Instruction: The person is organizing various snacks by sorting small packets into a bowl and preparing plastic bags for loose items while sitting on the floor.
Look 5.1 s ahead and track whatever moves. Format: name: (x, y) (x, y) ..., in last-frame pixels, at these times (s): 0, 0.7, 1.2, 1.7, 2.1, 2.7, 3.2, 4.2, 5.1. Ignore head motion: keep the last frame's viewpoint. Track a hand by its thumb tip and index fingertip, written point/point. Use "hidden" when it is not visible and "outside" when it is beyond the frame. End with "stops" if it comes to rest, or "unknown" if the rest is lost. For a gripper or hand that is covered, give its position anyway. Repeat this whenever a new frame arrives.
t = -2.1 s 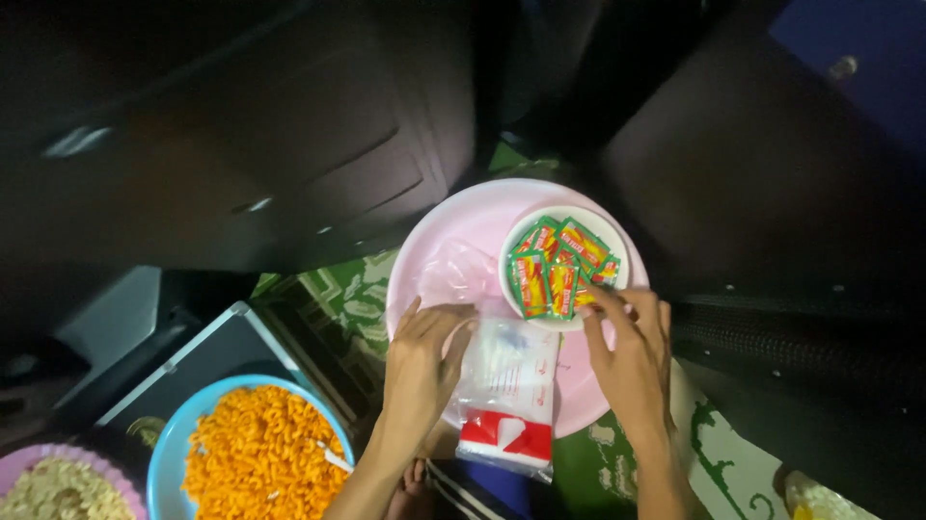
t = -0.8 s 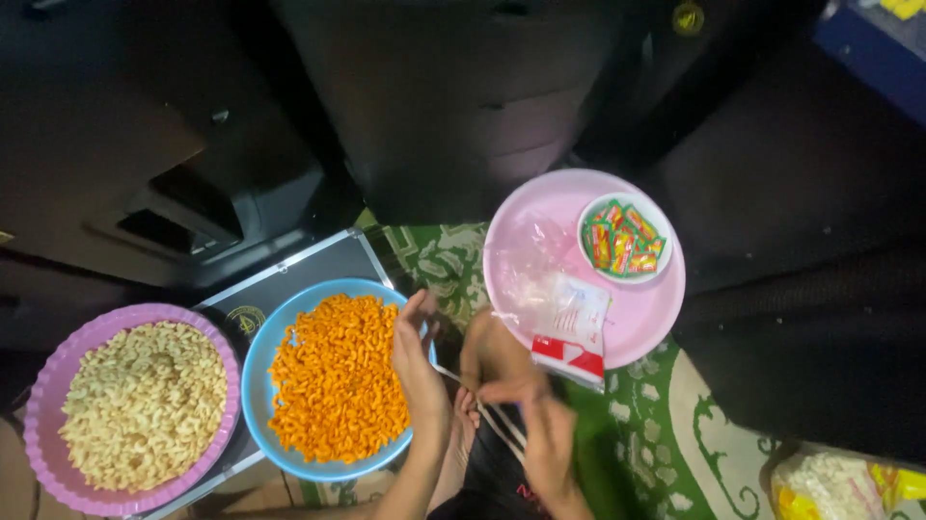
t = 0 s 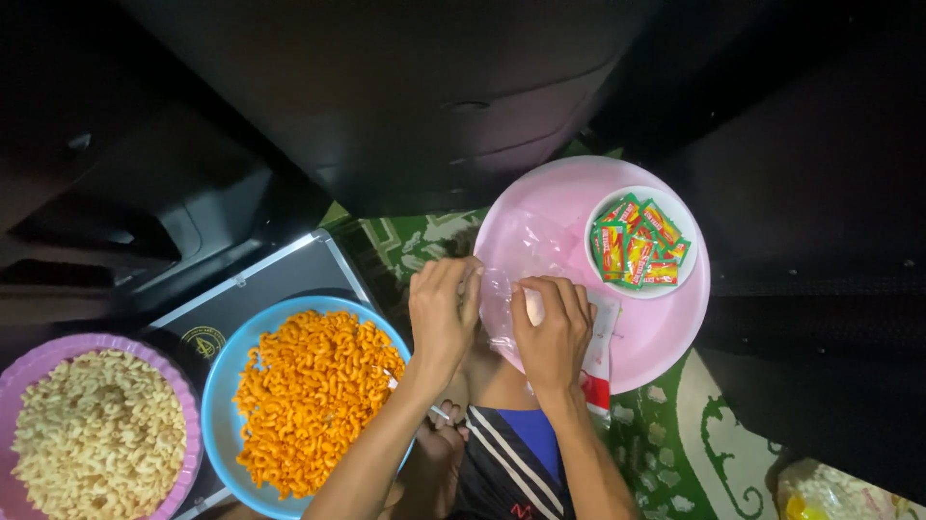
small clear plastic bag: (503, 300) (353, 363) (250, 478) outside outside outside outside outside (275, 490)
left hand: (478, 273)/(480, 274) outside outside outside outside outside outside outside outside
right hand: (518, 287)/(521, 287) (300, 495)/(301, 486) outside outside outside outside outside outside outside

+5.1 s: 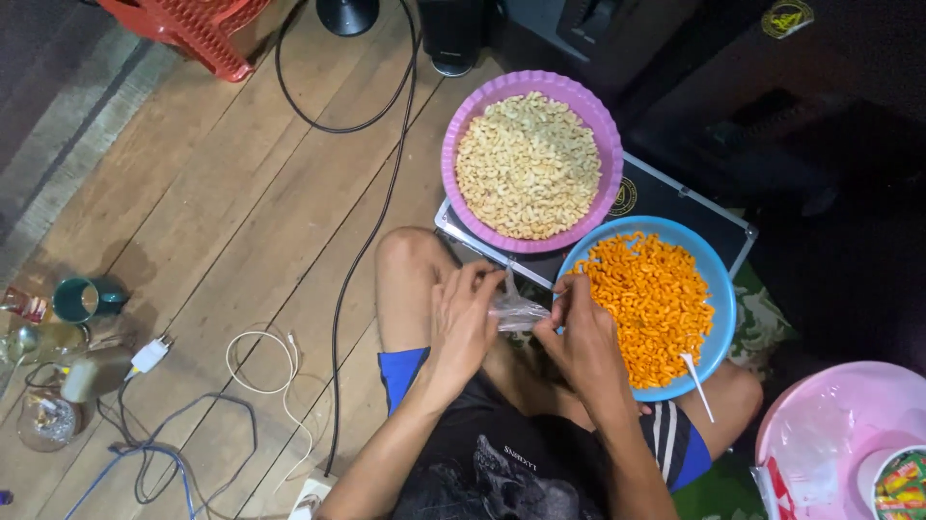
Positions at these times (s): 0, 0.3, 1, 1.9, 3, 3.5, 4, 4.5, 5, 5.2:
small clear plastic bag: (518, 303) (551, 321) (641, 339) (604, 330) (637, 301) (642, 325) (652, 347) (673, 363) (679, 369) (680, 382)
left hand: (491, 317)/(504, 283) (546, 333)/(549, 310) (637, 338)/(640, 334) (579, 315)/(587, 316) (622, 328)/(616, 320) (633, 330)/(630, 334) (631, 346)/(628, 346) (657, 383)/(681, 323) (687, 373)/(674, 380) (680, 376)/(669, 378)
right hand: (547, 323)/(557, 295) (583, 328)/(584, 296) (639, 352)/(646, 349) (638, 338)/(644, 328) (666, 322)/(677, 323) (637, 341)/(662, 335) (671, 376)/(697, 362) (686, 385)/(710, 368) (671, 392)/(696, 388) (690, 399)/(708, 398)

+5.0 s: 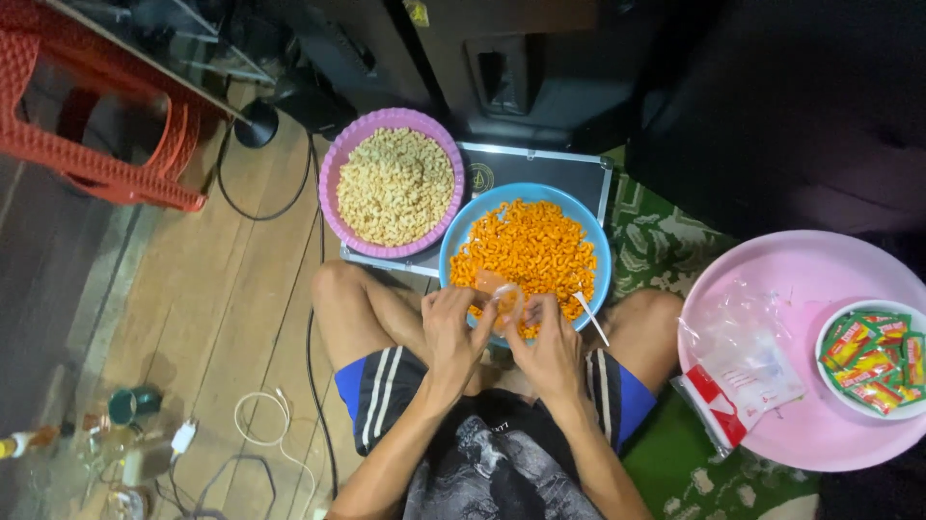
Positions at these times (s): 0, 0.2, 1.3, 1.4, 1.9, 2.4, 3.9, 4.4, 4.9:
small clear plastic bag: (501, 299) (503, 309) (413, 305) (403, 307) (361, 312) (388, 301) (376, 310) (394, 292) (427, 306)
left hand: (496, 299)/(491, 309) (487, 303)/(480, 308) (394, 309)/(395, 305) (384, 308)/(385, 303) (362, 350)/(360, 284) (367, 306)/(378, 300) (336, 312)/(361, 298) (396, 325)/(404, 320) (404, 326)/(392, 317)
right hand: (513, 322)/(531, 311) (532, 323)/(543, 317) (441, 321)/(424, 313) (432, 317)/(424, 318) (387, 319)/(377, 315) (408, 311)/(404, 298) (416, 316)/(416, 311) (425, 312)/(423, 307) (459, 327)/(456, 321)

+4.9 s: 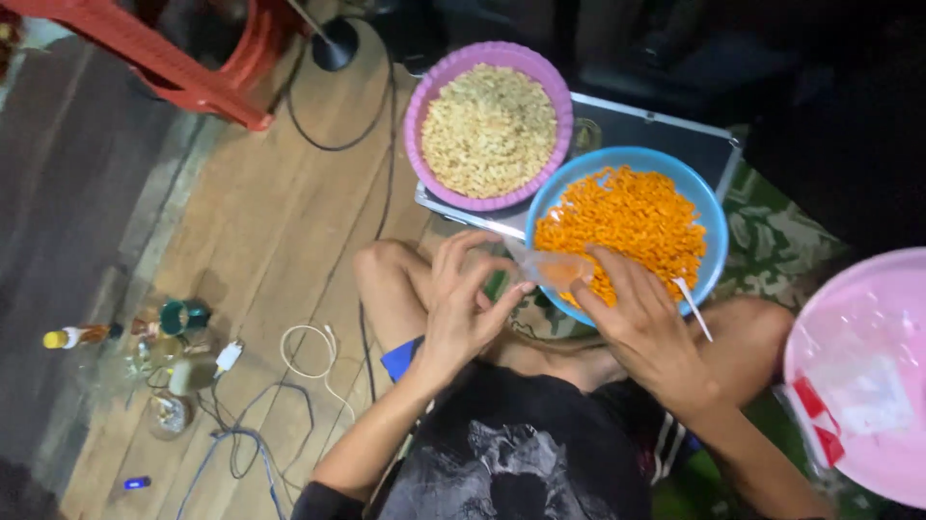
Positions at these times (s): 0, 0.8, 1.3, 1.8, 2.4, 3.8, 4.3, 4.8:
small clear plastic bag: (550, 269) (541, 297) (532, 271) (531, 270) (559, 265) (571, 281) (572, 274) (556, 258)
left hand: (529, 287)/(515, 275) (540, 300)/(536, 299) (520, 286)/(525, 272) (519, 281)/(506, 266) (528, 283)/(529, 282) (553, 289)/(551, 289) (542, 277)/(540, 278) (547, 266)/(526, 195)
right hand: (586, 298)/(580, 290) (547, 311)/(555, 316) (554, 294)/(552, 279) (559, 284)/(553, 275) (583, 291)/(591, 288) (589, 295)/(595, 291) (611, 275)/(621, 280) (586, 258)/(591, 257)

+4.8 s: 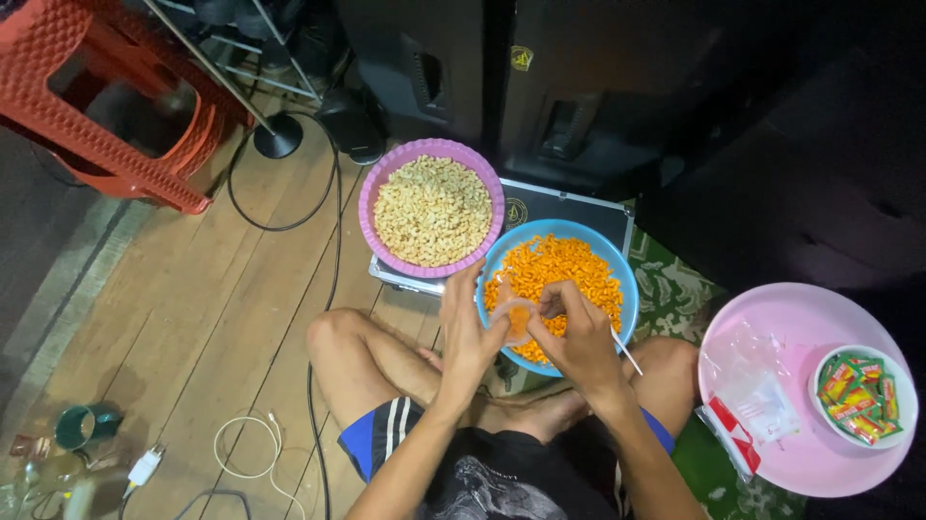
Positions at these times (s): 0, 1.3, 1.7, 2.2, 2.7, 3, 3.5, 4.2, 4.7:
small clear plastic bag: (514, 311) (516, 313) (518, 316) (517, 331) (489, 326) (484, 324) (483, 307) (419, 279) (439, 276)
white plastic spoon: (627, 352) (627, 352) (627, 352) (627, 352) (619, 346) (627, 318) (559, 296) (578, 257) (601, 308)
left hand: (507, 318)/(483, 260) (499, 316)/(497, 304) (508, 329)/(494, 295) (498, 325)/(497, 321) (472, 325)/(471, 323) (460, 321)/(457, 320) (456, 302)/(459, 305) (398, 282)/(396, 278) (414, 274)/(417, 275)
right hand: (537, 309)/(543, 306) (533, 326)/(540, 322) (543, 327)/(550, 323) (535, 336)/(548, 312) (612, 354)/(631, 348) (625, 314)/(622, 314) (565, 299)/(560, 291) (586, 256)/(580, 256) (605, 306)/(605, 299)

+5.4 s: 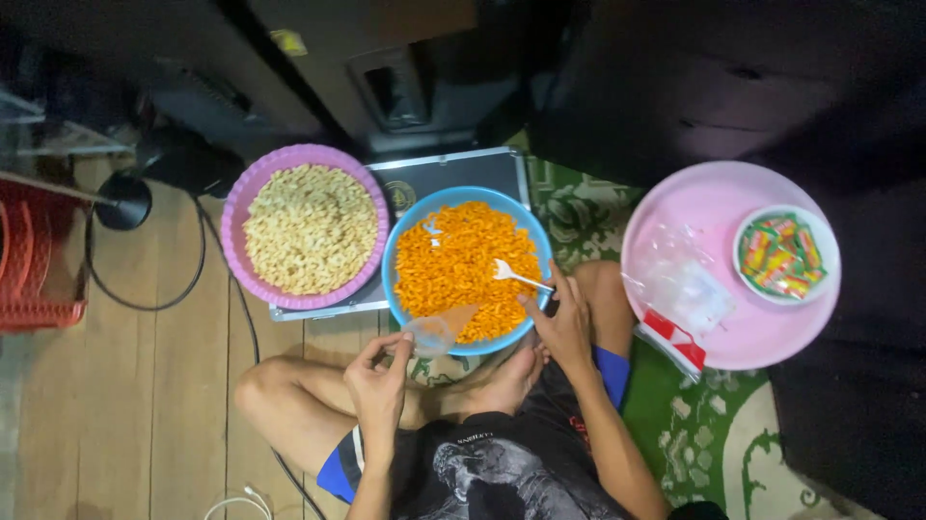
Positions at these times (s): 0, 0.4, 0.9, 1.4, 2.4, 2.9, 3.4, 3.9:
small clear plastic bag: (437, 331) (530, 328) (598, 296) (611, 277) (660, 296) (650, 290) (647, 291) (671, 283)
pack of plastic bags with red label: (684, 318) (689, 313) (661, 325) (669, 326) (680, 316) (709, 308) (723, 311) (746, 309)
loose clear plastic bags: (668, 260) (668, 260) (671, 255) (701, 279) (778, 338) (808, 340) stops
left hand: (406, 337)/(410, 338) (501, 320)/(503, 330) (571, 284)/(571, 293) (590, 268)/(590, 274) (642, 282)/(641, 286) (630, 279)/(630, 285) (629, 281)/(625, 286) (655, 272)/(652, 278)
right hand: (526, 297)/(548, 264) (679, 310)/(712, 297) (661, 275)/(682, 275) (709, 311)/(722, 309) (696, 313)/(723, 301) (656, 359)/(682, 321) (694, 358)/(717, 335) (833, 296)/(822, 297)

